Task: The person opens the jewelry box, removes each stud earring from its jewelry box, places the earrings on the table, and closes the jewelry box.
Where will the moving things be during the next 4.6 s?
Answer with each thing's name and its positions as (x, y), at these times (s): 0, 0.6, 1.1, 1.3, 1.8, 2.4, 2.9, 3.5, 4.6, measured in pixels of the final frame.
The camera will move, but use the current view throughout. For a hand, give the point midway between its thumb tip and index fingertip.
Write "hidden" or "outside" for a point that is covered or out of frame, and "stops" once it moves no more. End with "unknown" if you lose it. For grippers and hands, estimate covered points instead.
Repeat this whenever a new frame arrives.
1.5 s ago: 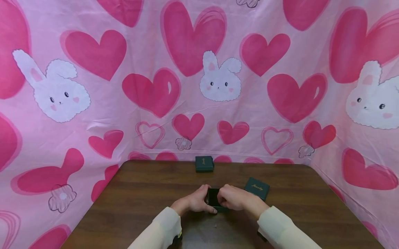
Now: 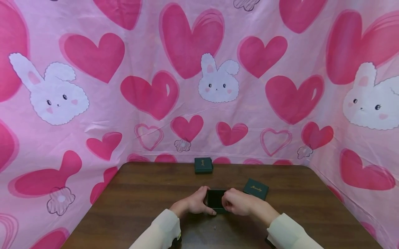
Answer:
right hand: (225, 211) (228, 212) (229, 211) (229, 212) (228, 216) (224, 226) (221, 232) (220, 234) (216, 232)

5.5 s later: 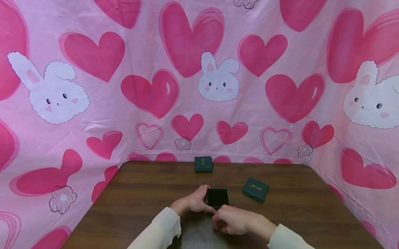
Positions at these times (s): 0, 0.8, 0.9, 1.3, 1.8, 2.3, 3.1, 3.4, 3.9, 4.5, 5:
right hand: (218, 234) (219, 226) (220, 225) (222, 220) (225, 215) (231, 208) (244, 195) (247, 195) (251, 197) (254, 195) (253, 194)

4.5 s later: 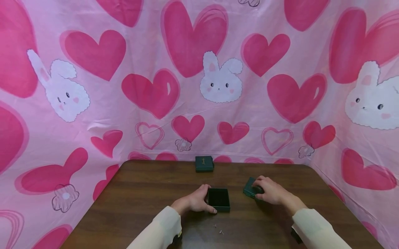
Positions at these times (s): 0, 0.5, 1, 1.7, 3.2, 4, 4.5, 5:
green jewelry box lid with gold lettering: (254, 188) (254, 188) (254, 188) (254, 188) (243, 187) (238, 191) (234, 194) (231, 196)
right hand: (255, 195) (254, 193) (254, 190) (254, 191) (242, 190) (238, 195) (234, 197) (230, 198)

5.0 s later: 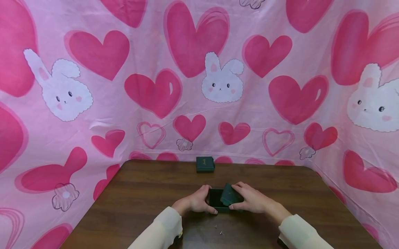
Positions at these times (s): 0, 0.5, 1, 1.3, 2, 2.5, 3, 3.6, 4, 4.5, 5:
green jewelry box base with black lining: (217, 201) (215, 201) (212, 200) (211, 200) (212, 207) (213, 207) (213, 208) (214, 209) (215, 209) (217, 210) (218, 211)
green jewelry box lid with gold lettering: (231, 196) (228, 196) (224, 196) (222, 196) (219, 197) stops
right hand: (230, 198) (228, 199) (223, 198) (221, 198) (217, 199) (217, 200) (216, 202) (216, 204) (215, 204) (218, 204) (219, 203)

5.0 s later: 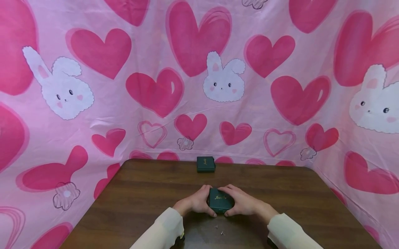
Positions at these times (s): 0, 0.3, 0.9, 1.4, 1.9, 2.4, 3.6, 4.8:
green jewelry box base with black lining: (219, 211) (219, 211) (225, 205) (237, 194) (254, 188) (267, 185) (269, 189) hidden
green jewelry box lid with gold lettering: (221, 199) (221, 199) (226, 194) (239, 184) (256, 178) (269, 178) (271, 181) (265, 185)
green jewelry box with gold lettering: (206, 164) (206, 164) (206, 164) (206, 164) (206, 164) (208, 164) (210, 169) (207, 173)
left hand: (216, 204) (215, 204) (217, 199) (209, 186) (206, 168) (206, 164) (204, 170) (203, 176)
right hand: (220, 203) (221, 203) (227, 197) (241, 188) (259, 183) (273, 182) (275, 187) (261, 190)

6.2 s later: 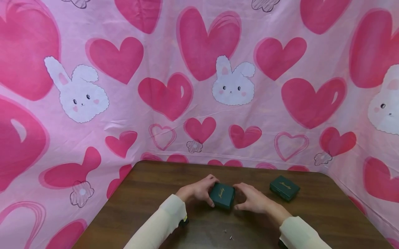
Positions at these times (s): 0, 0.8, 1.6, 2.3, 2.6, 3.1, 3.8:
right hand: (234, 199) (234, 204) (231, 206) (223, 204) stops

